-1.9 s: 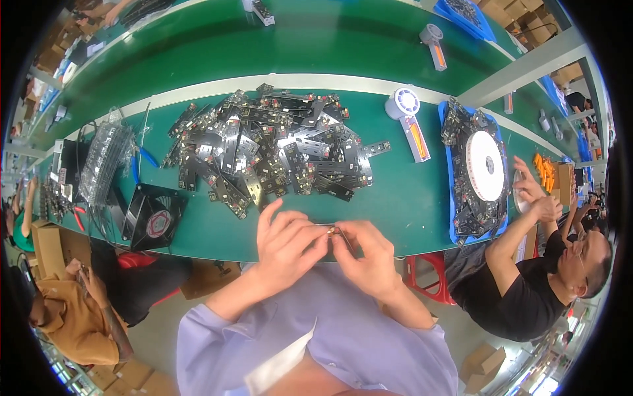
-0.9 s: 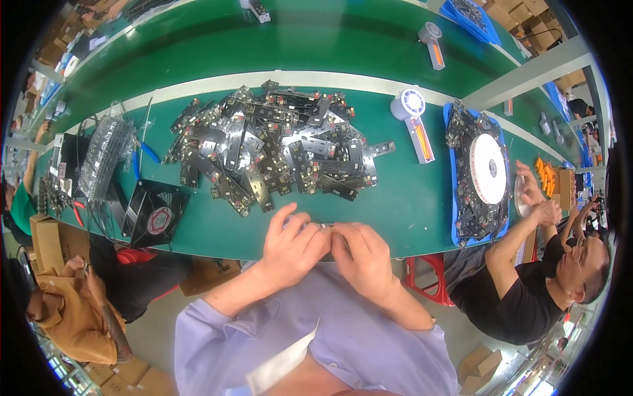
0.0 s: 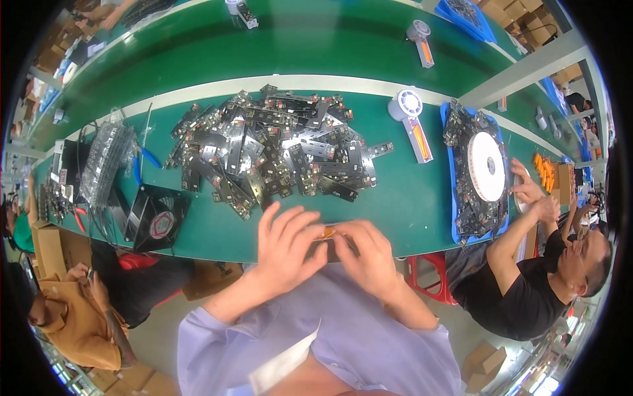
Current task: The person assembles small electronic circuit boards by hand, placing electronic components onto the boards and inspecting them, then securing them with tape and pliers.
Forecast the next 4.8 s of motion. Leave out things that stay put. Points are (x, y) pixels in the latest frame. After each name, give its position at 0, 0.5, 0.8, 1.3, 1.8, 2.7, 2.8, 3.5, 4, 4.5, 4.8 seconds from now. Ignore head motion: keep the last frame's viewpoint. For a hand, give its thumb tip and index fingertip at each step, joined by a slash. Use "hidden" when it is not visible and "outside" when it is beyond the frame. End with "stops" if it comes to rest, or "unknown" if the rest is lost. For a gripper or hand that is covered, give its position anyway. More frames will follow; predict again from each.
lavender handheld fan housing: (324, 233) (325, 230) (334, 225) (336, 226) (333, 225) (331, 234) (323, 232) (319, 235) (319, 237) (311, 241) (308, 243)
small black circuit board: (336, 233) (349, 236) (348, 244) (347, 248) (334, 234) (340, 229) (340, 229) (330, 235) (329, 234) (318, 237) (316, 237)
left hand: (322, 241)/(323, 231) (320, 239)/(325, 236) (321, 238)/(323, 232) (323, 237)/(324, 233) (323, 240)/(327, 231) (321, 237)/(325, 230) (319, 242)/(324, 234) (306, 248)/(313, 234) stops
right hand: (338, 237)/(338, 227) (339, 230)/(341, 216) (337, 239)/(340, 225) (335, 240)/(338, 229) (336, 238)/(339, 227) (346, 242)/(346, 226) (347, 243)/(346, 230) (341, 247)/(341, 236) (340, 247)/(338, 235) (336, 253)/(327, 238) (338, 249)/(324, 235)

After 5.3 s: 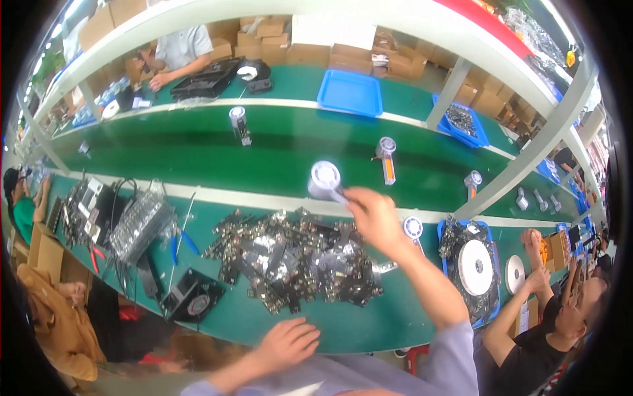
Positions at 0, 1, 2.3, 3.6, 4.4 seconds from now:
lavender handheld fan housing: (329, 185) (307, 144) stops
small black circuit board: (341, 194) (315, 152) stops
lavender handheld fan housing: (387, 158) (384, 149) (335, 334) (350, 334) hidden
small black circuit board: hidden hidden (383, 274) (360, 327) (361, 335)
left hand: (314, 345)/(316, 337) (308, 341)/(312, 327) (324, 352)/(334, 350) (340, 333)/(343, 329) (340, 331)/(343, 329)
right hand: (351, 206)/(348, 194) (376, 167)/(393, 153) (386, 281)/(389, 275) (362, 330)/(367, 319) (354, 335)/(357, 323)

